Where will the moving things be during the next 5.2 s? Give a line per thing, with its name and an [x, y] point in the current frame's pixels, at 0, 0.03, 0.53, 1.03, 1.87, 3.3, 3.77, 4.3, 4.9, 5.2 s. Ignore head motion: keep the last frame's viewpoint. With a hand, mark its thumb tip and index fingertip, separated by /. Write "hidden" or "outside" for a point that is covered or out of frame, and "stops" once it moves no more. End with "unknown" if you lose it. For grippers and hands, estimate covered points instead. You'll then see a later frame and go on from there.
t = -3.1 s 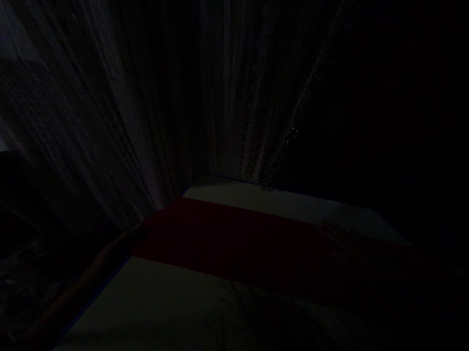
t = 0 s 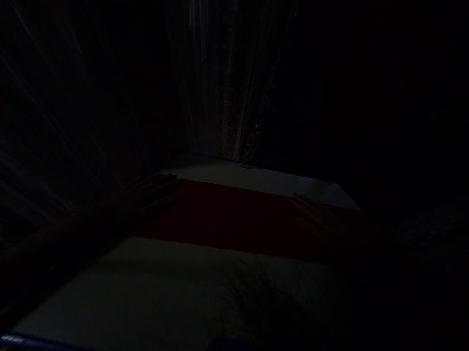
left hand: [169, 198]/[178, 181] [169, 198]/[178, 182] [198, 185]/[202, 179] [245, 208]/[247, 188] [245, 213]/[247, 192] [228, 188]/[220, 187] [220, 184]/[209, 185] [218, 184]/[211, 180] [242, 211]/[244, 191] [244, 213]/[243, 192]

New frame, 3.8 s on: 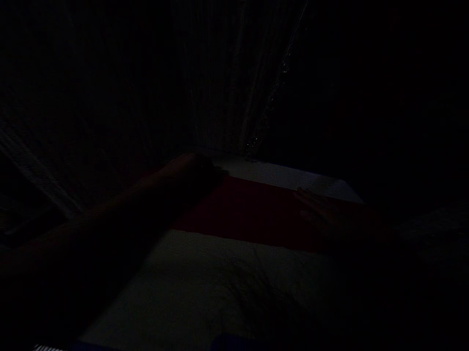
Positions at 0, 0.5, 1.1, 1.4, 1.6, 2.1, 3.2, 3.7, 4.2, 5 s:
left hand: [221, 174]/[210, 175] [219, 174]/[212, 171] [244, 201]/[246, 181] [247, 203]/[245, 183] [247, 195]/[244, 177] [249, 203]/[245, 181] [247, 201]/[245, 181] [251, 202]/[249, 181] unknown
right hand: [302, 214]/[293, 195] [301, 213]/[292, 195] [300, 211]/[292, 195] [301, 211]/[293, 195] [302, 211]/[293, 195] [302, 211]/[294, 195] [301, 212]/[293, 195] [302, 212]/[294, 195] [305, 210]/[297, 193] [262, 212]/[255, 191]

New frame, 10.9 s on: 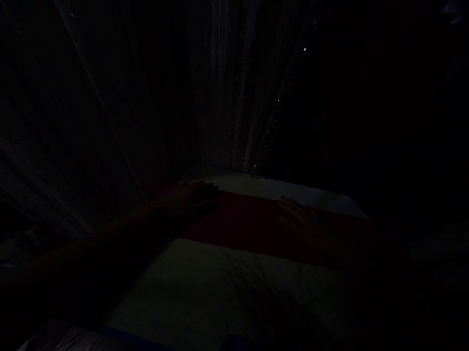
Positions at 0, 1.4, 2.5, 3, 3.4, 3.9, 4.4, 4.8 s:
left hand: [217, 203]/[220, 193] [248, 217]/[248, 199] [268, 237]/[266, 209] [276, 254]/[278, 221] [259, 224]/[256, 200] [260, 227]/[255, 202] stops
right hand: [280, 219]/[275, 204] [279, 223]/[275, 205] [277, 225]/[270, 208] [282, 225]/[270, 208] [278, 225]/[270, 209] [273, 225]/[268, 207] stops

